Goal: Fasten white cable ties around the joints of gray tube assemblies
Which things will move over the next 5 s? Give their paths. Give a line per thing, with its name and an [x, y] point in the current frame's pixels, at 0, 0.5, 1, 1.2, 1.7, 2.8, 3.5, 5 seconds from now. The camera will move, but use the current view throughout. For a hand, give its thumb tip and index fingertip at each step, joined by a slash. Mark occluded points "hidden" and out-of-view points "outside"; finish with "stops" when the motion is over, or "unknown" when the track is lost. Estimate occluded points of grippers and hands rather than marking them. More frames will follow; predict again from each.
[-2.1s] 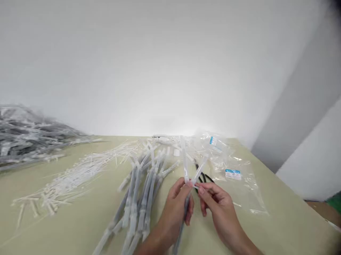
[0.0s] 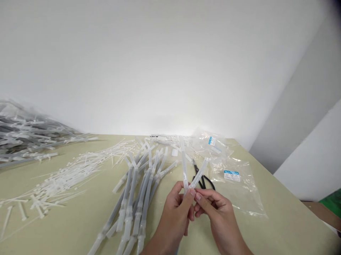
gray Y-shaped tube assembly: [188, 198] [185, 194] [183, 193] [181, 193] [163, 182] [176, 193] [177, 198] [170, 193]
white cable tie: [193, 193] [191, 192] [190, 191] [191, 193] [173, 177] [186, 192] [186, 192] hidden
left hand: [194, 187]/[195, 194] [191, 186]/[191, 193] [187, 182]/[191, 193] [190, 185]/[189, 190] [170, 172]/[171, 179] [183, 183]/[181, 190] [182, 183]/[180, 192] [175, 181]/[177, 180]
right hand: [197, 195]/[195, 193] [193, 194]/[189, 200] [193, 195]/[198, 210] [195, 198]/[200, 213] [193, 208]/[201, 221] [192, 196]/[189, 200] [191, 196]/[188, 201] [88, 187]/[92, 182]

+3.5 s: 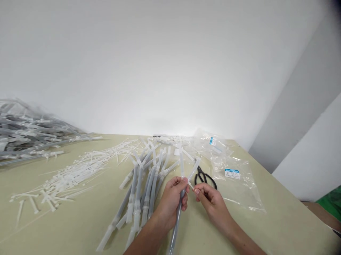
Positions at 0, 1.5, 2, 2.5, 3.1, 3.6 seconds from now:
gray Y-shaped tube assembly: [183, 191] [175, 188] hidden hidden [176, 187] [184, 189]
white cable tie: [191, 186] hidden hidden hidden [184, 181] [185, 177]
white cable tie: hidden hidden hidden [116, 144] [204, 176] [207, 179]
left hand: [187, 178]/[185, 186] [179, 177]/[182, 176] unknown
right hand: [196, 190]/[192, 194] [99, 181]/[101, 177] [93, 177]/[95, 171] [118, 150]/[117, 148] [207, 174]/[212, 172] [211, 172]/[212, 171]

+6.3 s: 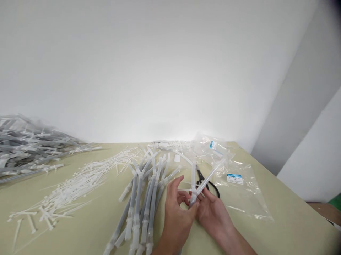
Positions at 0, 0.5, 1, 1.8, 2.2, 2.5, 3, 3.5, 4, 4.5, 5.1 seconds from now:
gray Y-shaped tube assembly: [192, 200] [191, 197] [195, 201] [183, 200] [178, 198] [178, 197] [179, 196] [178, 197] [179, 197] stops
white cable tie: [186, 190] [187, 187] [187, 191] [175, 191] [168, 191] [168, 192] [169, 192] [169, 193] [169, 195] [170, 196] [171, 198]
white cable tie: [199, 198] [197, 193] [201, 191] [191, 192] [186, 192] [186, 192] [186, 193] stops
left hand: [198, 204]/[183, 178] [196, 198]/[194, 189] [199, 200]/[194, 188] [183, 183]/[190, 191] [183, 183]/[184, 194] [184, 184]/[183, 195] [182, 184]/[184, 191] [182, 187]/[184, 191] [182, 188]/[183, 192] [180, 189]/[182, 194] [185, 192]/[183, 193]
right hand: [203, 184]/[196, 187] [201, 187]/[200, 184] [202, 185]/[198, 185] [196, 190]/[191, 192] [192, 195]/[188, 192] [192, 197]/[188, 196] [191, 198]/[188, 198] [191, 198]/[188, 199] [191, 197]/[188, 200] stops

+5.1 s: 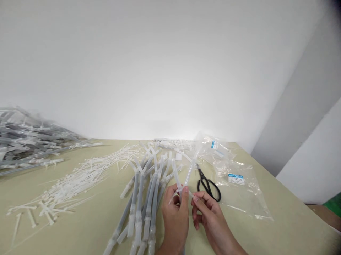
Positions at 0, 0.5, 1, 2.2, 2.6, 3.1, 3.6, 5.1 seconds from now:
white cable tie: [174, 196] [173, 198] [171, 194] [173, 191] [172, 192] [173, 188] [173, 191] [172, 192]
left hand: [188, 191]/[186, 192] [196, 192]/[188, 195] [183, 184]/[186, 192] [186, 186]/[180, 189] [184, 185]/[178, 189] [184, 184]/[179, 189] [189, 186]/[184, 193] [186, 192]/[185, 198]
right hand: [195, 196]/[192, 201] [197, 195]/[194, 203] [195, 194]/[195, 204] [194, 196]/[194, 204] [193, 196]/[194, 203] [195, 196]/[195, 206] [191, 196]/[191, 206] [189, 198]/[188, 207]

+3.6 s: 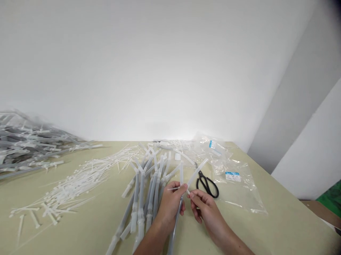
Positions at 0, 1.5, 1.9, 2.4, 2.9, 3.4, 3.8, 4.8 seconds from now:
gray Y-shaped tube assembly: [181, 196] [182, 199] [183, 197] [186, 195] [186, 195] [191, 196] [194, 198] [195, 195]
white cable tie: [174, 188] [173, 189] [175, 187] [181, 185] [180, 184] [191, 199] [192, 205] [187, 185]
white cable tie: [188, 192] [188, 194] [190, 191] [192, 188] [193, 188] [198, 187] [200, 190] [202, 185]
left hand: [188, 183]/[184, 190] [186, 189]/[184, 194] [187, 186]/[187, 190] [181, 180]/[189, 184] [190, 186]/[192, 186] [196, 198]/[198, 182] [197, 202]/[201, 189] [197, 189]/[192, 183]
right hand: [190, 192]/[191, 202] [189, 194]/[188, 203] [192, 191]/[190, 199] [195, 188]/[192, 196] [195, 189]/[191, 193] [201, 188]/[197, 186] [203, 191]/[199, 191] [203, 191]/[201, 187]

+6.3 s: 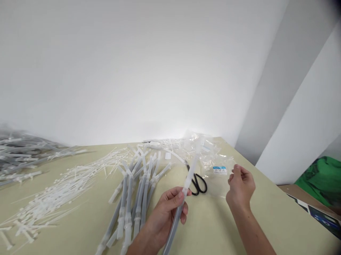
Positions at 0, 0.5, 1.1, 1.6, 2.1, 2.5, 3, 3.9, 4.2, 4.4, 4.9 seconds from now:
gray Y-shaped tube assembly: [184, 195] [179, 189] [181, 191] [173, 191] [181, 193] [190, 183] [181, 200] [189, 195] [191, 196] [194, 197] [193, 199]
white cable tie: [184, 190] [186, 180] [187, 186] [181, 184] [184, 188] [194, 177] [183, 191] [190, 186] [191, 185] stops
white cable tie: [233, 170] [205, 172] [184, 188] [175, 184] [178, 194] [156, 179] [141, 170] [150, 169] [170, 184] [184, 190] [184, 194]
left hand: [186, 192]/[191, 195] [177, 183]/[185, 184] [181, 185]/[182, 190] [174, 182]/[177, 187] [186, 194]/[188, 201] [161, 177]/[164, 181] [145, 174]/[144, 170] [152, 170]/[151, 172] [172, 184]/[172, 191] [187, 193]/[190, 201] [186, 197]/[189, 209]
right hand: [238, 165]/[236, 166] [207, 173]/[204, 180] [187, 190]/[186, 194] [194, 183]/[189, 179] [184, 187]/[180, 193] [193, 180]/[185, 184] [181, 190]/[176, 201] [188, 186]/[181, 197] [189, 188]/[181, 196] [193, 186]/[185, 197] [190, 188]/[188, 203]

